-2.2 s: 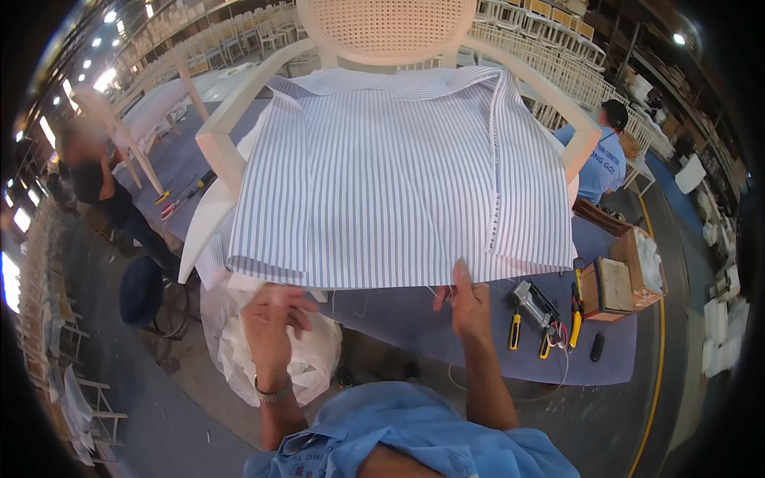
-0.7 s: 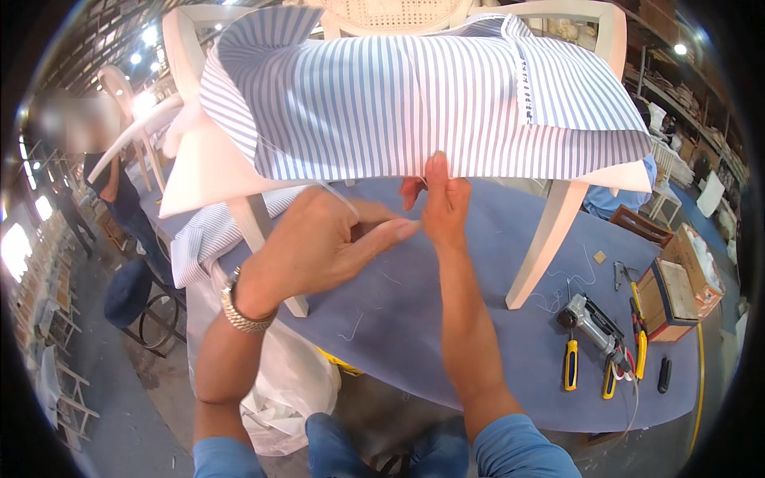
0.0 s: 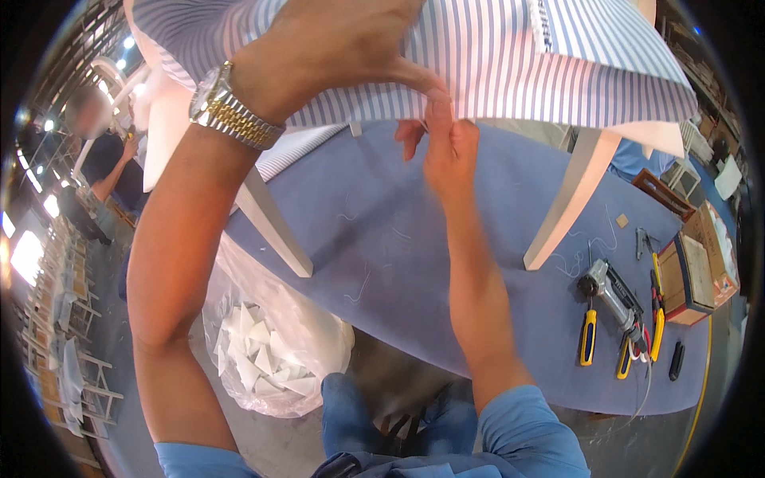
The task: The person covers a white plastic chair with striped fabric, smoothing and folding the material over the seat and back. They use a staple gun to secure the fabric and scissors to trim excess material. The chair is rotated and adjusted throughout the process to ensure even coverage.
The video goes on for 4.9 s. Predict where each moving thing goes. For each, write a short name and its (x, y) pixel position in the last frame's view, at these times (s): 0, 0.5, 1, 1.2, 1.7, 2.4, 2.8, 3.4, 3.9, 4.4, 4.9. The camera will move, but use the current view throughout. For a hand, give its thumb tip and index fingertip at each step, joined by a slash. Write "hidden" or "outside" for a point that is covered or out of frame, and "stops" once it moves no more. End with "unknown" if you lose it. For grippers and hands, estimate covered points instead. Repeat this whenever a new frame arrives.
blue-and-white striped seat fabric: (442, 54) (458, 72) (404, 50) (531, 81) (423, 9) (435, 17) (435, 13) (436, 21) (421, 19) outside outside
silver pneumatic staple gun: (612, 295) (612, 295) (612, 295) (612, 295) (587, 277) (494, 221) (432, 185) (451, 170) (551, 337) (560, 308) (583, 303)
left hand: (442, 103)/outside (421, 100)/outside (450, 64)/(449, 11) (439, 65)/(436, 0) (487, 52)/outside (425, 70)/outside (438, 55)/outside (413, 49)/outside (431, 72)/outside (474, 81)/outside (515, 119)/(489, 12)
right hand: (439, 98)/(400, 124) (436, 93)/(402, 101) (568, 236)/(561, 207) (625, 329)/(616, 315) (660, 276)/(656, 270) (474, 186)/(484, 150) (421, 159)/(426, 131) (426, 164)/(436, 137) (534, 309)/(542, 302) (538, 304)/(512, 316) (657, 213)/(645, 223)

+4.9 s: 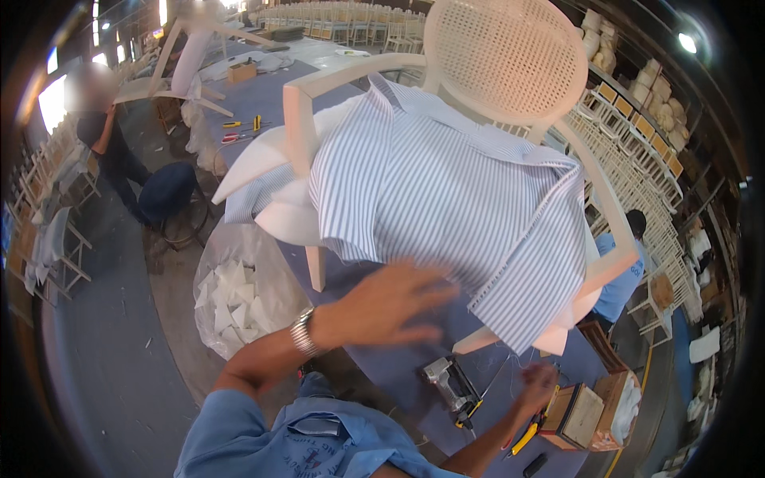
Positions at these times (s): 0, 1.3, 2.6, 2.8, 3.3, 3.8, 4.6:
white cane-back armchair: (454, 167) (424, 156) (460, 174) (460, 174) (460, 174) (468, 184) (478, 251)
blue-and-white striped seat fabric: (448, 197) (448, 197) (458, 187) (460, 191) (459, 200) (472, 202) (460, 286)
left hand: (427, 337)/(453, 295) (510, 222)/(469, 144) (378, 240)/(402, 238) (380, 253)/(395, 255) (378, 259)/(392, 258) (423, 164)/(446, 118) (491, 192)/(481, 133)
right hand: (543, 368)/(534, 369) (587, 245)/(596, 219) (430, 284)/(433, 287) (421, 296)/(422, 300) (413, 262)/(438, 270) (409, 260)/(401, 258) (448, 307)/(434, 300)

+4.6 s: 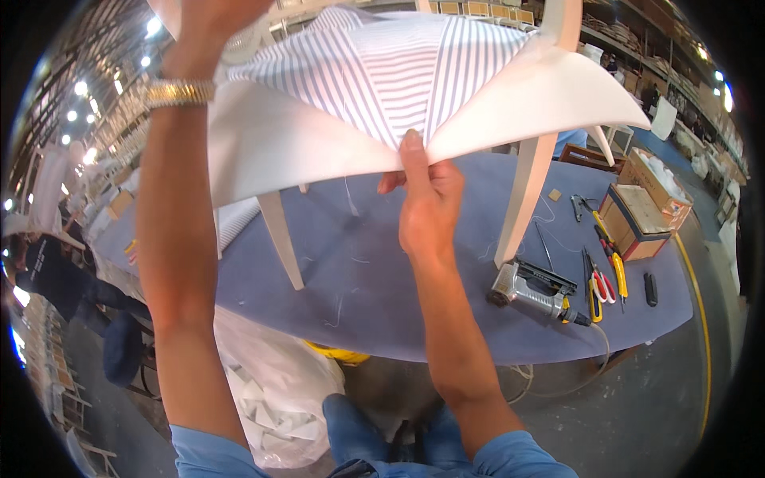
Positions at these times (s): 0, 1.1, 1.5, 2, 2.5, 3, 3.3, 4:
white cane-back armchair: (388, 78) (362, 62) stops
blue-and-white striped seat fabric: (388, 72) (402, 58) (403, 72) (400, 83) (406, 98) (399, 88) stops
left hand: outside (360, 157)/(366, 157) (366, 163)/(367, 162) (371, 162)/(381, 151) (385, 143)/(400, 27) (382, 135)/(401, 40) (382, 115)/(415, 40) (387, 114)/(410, 40)
right hand: (409, 135)/(388, 154) (389, 126)/(370, 137) (388, 137)/(382, 135) (390, 141)/(386, 136) (392, 146)/(384, 137) (389, 133)/(381, 129) (489, 250)/(482, 238) (557, 283)/(551, 284)

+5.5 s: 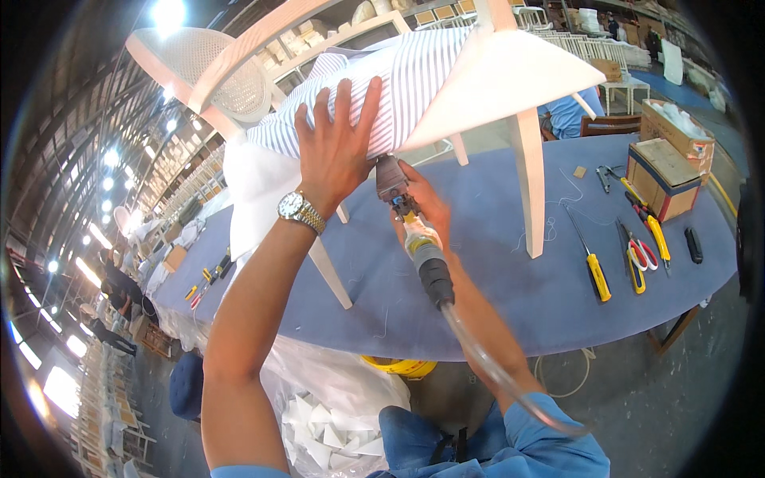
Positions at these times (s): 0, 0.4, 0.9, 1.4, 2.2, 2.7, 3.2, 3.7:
blue-and-white striped seat fabric: (365, 90) (378, 91) (386, 83) (378, 71) (379, 64) stops
silver pneumatic staple gun: (406, 209) (549, 304) (614, 278) (611, 269) (612, 216) stops
left hand: (363, 145)/(375, 82) (385, 112)/(360, 76) (431, 35)/(414, 30) (387, 50)/(376, 39) (466, 47)/(460, 46) (557, 94)/(553, 86) (294, 41)/(275, 23) (224, 59)/(244, 59)
right hand: (388, 209)/(394, 185) (523, 296)/(535, 283) (604, 261)/(596, 267) (588, 264)/(583, 268) (531, 77)/(524, 61) (529, 115)/(521, 102) (564, 26)/(556, 19) outside/(406, 5)

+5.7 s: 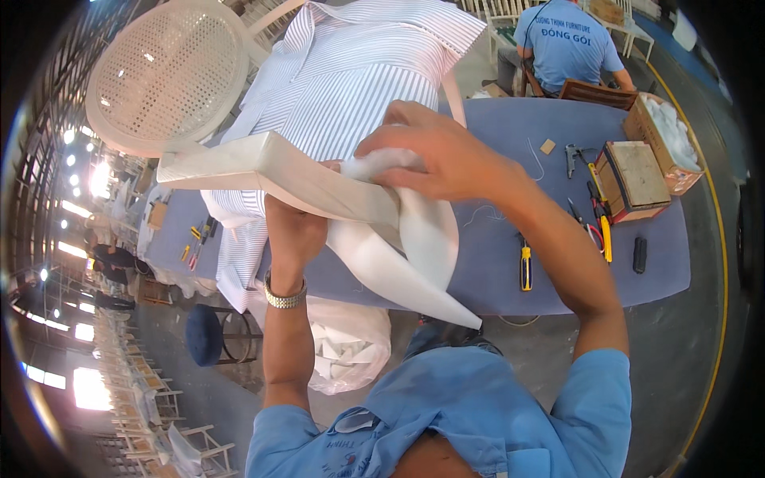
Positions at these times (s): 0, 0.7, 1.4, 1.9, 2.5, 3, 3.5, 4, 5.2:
white cane-back armchair: (305, 131) (305, 131) (305, 131) (305, 131) (319, 130) (319, 161) (319, 161) (319, 161) (302, 88)
small tuft of white batting: (385, 161) (417, 170) hidden hidden hidden (500, 204) (498, 264) (702, 151) hidden
left hand: (332, 180)/(334, 157) (342, 223)/(337, 208) (333, 237)/(351, 225) (312, 263)/(322, 256) (330, 254)/(303, 232) (484, 294)/(479, 289) (498, 278)/(495, 253) (463, 278)/(451, 256) (265, 184)/(155, 224)
right hand: (383, 174)/(367, 150) (398, 171)/(396, 155) (376, 267)/(372, 236) (433, 248)/(434, 231) (446, 316)/(436, 314) (516, 203)/(512, 200) (506, 274)/(497, 258) (697, 154)/(703, 148) outside

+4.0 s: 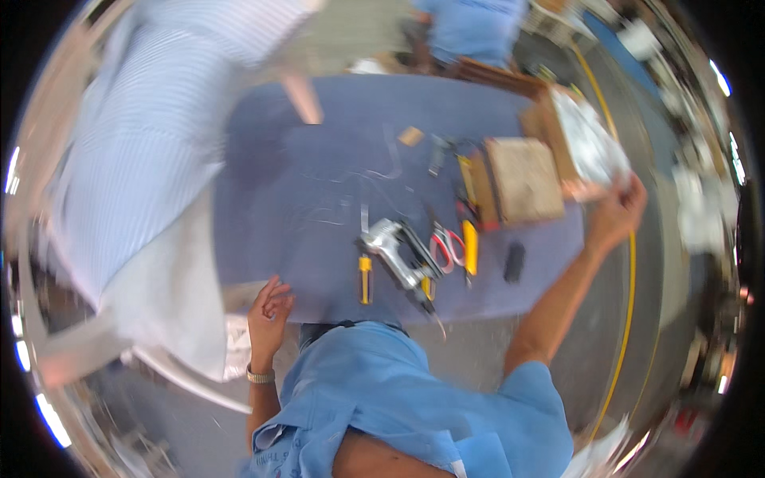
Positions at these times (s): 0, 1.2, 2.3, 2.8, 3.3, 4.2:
white cane-back armchair: (132, 179) (112, 148) (105, 169) (125, 255) (125, 255) (123, 184)
blue-and-white striped seat fabric: (149, 137) (149, 137) (135, 117) (168, 115) (182, 133) (162, 133)
right hand: (613, 183)/(624, 178) outside (114, 222)/(93, 178) (146, 184)/(142, 119) (173, 246)/(147, 200) (168, 212)/(178, 215)

